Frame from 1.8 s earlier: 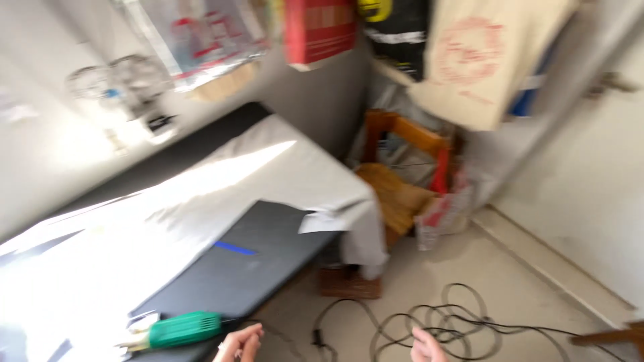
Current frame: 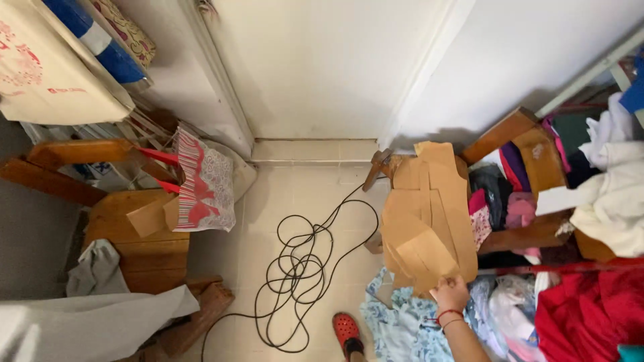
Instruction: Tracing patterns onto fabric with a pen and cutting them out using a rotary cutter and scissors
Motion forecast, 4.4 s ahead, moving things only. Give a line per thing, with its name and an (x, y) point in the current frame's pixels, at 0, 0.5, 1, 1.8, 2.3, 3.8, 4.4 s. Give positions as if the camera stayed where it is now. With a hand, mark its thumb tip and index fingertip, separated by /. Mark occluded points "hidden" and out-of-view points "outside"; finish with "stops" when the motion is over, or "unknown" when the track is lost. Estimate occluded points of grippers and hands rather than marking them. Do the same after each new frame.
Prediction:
green electric rotary cutter: outside outside outside outside outside (30, 271) outside
small brown paper pattern piece: (428, 256) (490, 255) hidden hidden hidden hidden hidden
right hand: (440, 281)/(442, 277) (480, 312)/(488, 306) (326, 321)/(327, 309) outside outside (27, 283)/(60, 262) (8, 271)/(35, 254)

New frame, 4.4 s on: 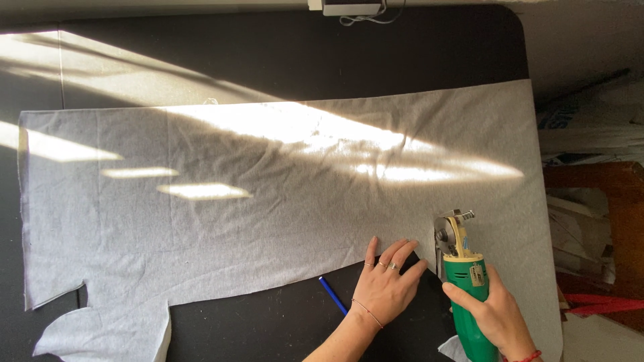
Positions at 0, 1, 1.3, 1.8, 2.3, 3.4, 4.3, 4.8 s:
green electric rotary cutter: (464, 274) (473, 219) (443, 217) (388, 220) (342, 224) (234, 240) (142, 254) (78, 259)
left hand: (415, 268)/(422, 266) (412, 273)/(416, 270) (409, 277)/(414, 271) (339, 293)/(351, 284) (242, 292)/(245, 288) (150, 305)/(155, 303) (103, 291)/(46, 281) (112, 287)/outside
right hand: (447, 283)/(461, 277) (499, 246)/(476, 218) (468, 241)/(443, 216) (415, 244)/(391, 216) (367, 245)/(349, 219) (256, 264)/(251, 234) (161, 279)/(161, 252) (94, 286)/(102, 253)

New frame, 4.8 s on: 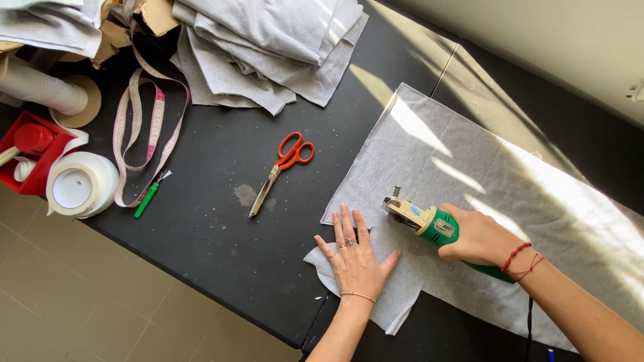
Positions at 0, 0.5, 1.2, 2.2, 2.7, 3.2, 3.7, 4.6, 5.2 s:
green electric rotary cutter: (433, 224) (387, 196) outside outside outside outside outside (635, 361) (609, 353)
irregular grey fabric offcut: hidden hidden (390, 265) (446, 294) (450, 291) (448, 291) (448, 292) (424, 282) (419, 280)
left hand: (399, 251)/(355, 209) (400, 250)/(352, 209) (354, 282)/(325, 262) outside outside outside outside outside outside
right hand: (445, 255)/(438, 228) (396, 224)/(397, 203) outside outside outside outside outside outside/(640, 358) outside/(617, 356)

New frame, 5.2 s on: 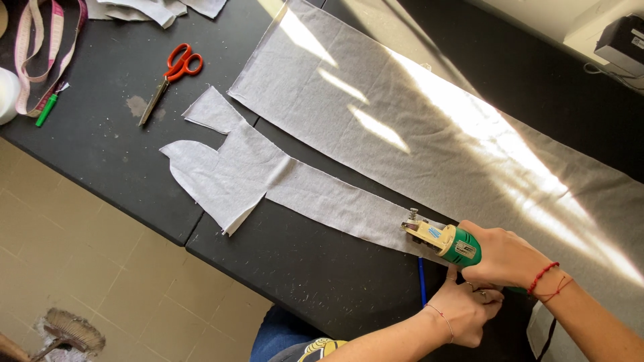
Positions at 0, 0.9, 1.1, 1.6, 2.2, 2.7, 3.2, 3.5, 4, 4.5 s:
green electric rotary cutter: (452, 243) (407, 225) (400, 222) (387, 217) (361, 206) (338, 196) (312, 190) (299, 185) (278, 179) (254, 175)
irregular grey fabric offcut: (290, 182) (283, 180) (289, 183) (283, 181) (288, 179) (290, 179) (295, 181) (291, 176) (293, 169) (271, 161)
blue pen: (423, 283) (423, 283) (423, 283) (424, 317) (382, 295) stops
left hand: (481, 328)/(501, 303) (476, 333)/(498, 317) (482, 334)/(499, 334) (421, 311)/(422, 297) (390, 263)/(398, 237) (395, 257)/(395, 255) (401, 264)/(407, 257) (396, 271)/(407, 245) (418, 259)/(425, 231) (388, 272)/(398, 263)
right hand: (469, 273)/(460, 247) (420, 253)/(416, 227) (413, 251)/(410, 226) (399, 244)/(396, 218) (369, 232)/(368, 212) (345, 225)/(346, 200) (323, 214)/(323, 192) (308, 209)/(308, 187) (287, 203)/(290, 180) (263, 198)/(267, 177)

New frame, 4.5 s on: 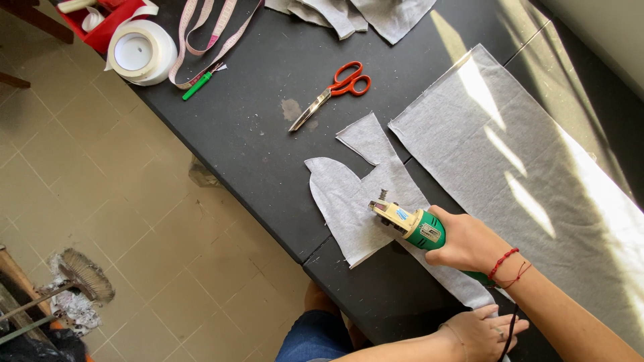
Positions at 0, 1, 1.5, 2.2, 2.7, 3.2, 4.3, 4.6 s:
green electric rotary cutter: (420, 227) (385, 208) (444, 280) (562, 358) (498, 327) (489, 309) (498, 309) (487, 290)
irregular grey fabric offcut: (392, 196) (388, 185) (390, 206) (418, 244) (404, 271) (394, 270) (408, 250) (408, 255)
left hand: (503, 354)/(507, 344) (373, 255)/(361, 224) (323, 224)/(336, 218) (462, 326)/(471, 321) (411, 313)/(418, 314) (359, 292)/(372, 286) (424, 273)/(423, 277) (423, 294)/(428, 283)
right hand: (431, 257)/(433, 234) (395, 237)/(403, 216) (451, 318)/(444, 277) outside/(541, 350) outside/(500, 326) (507, 349)/(493, 312) (514, 349)/(499, 306) (501, 326)/(490, 293)

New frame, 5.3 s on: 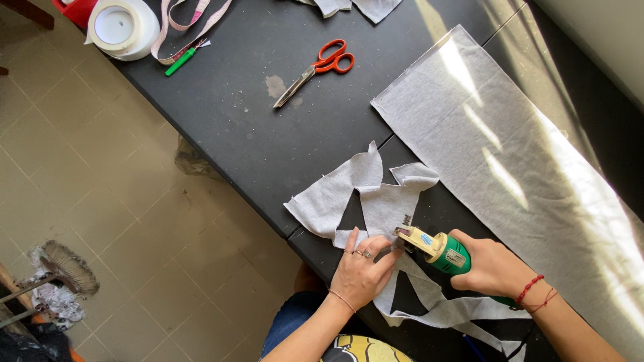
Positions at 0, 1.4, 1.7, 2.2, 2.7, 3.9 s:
green electric rotary cutter: (445, 251) (403, 249) (400, 241) (395, 222) (425, 224) (433, 189)
irregular grey fabric offcut: (384, 221) (368, 203) (367, 203) (367, 199) (368, 204) (371, 198)
left hand: (393, 260)/(403, 247) (368, 240)/(366, 230) (368, 240)/(365, 228) (369, 240)/(362, 227) (356, 178)/(341, 162) (363, 203)/(371, 196)
right hand: (456, 284)/(449, 256) (382, 260)/(404, 258) (378, 246)/(397, 245) (373, 224)/(393, 226) (418, 248)/(429, 233) (449, 213)/(439, 188)

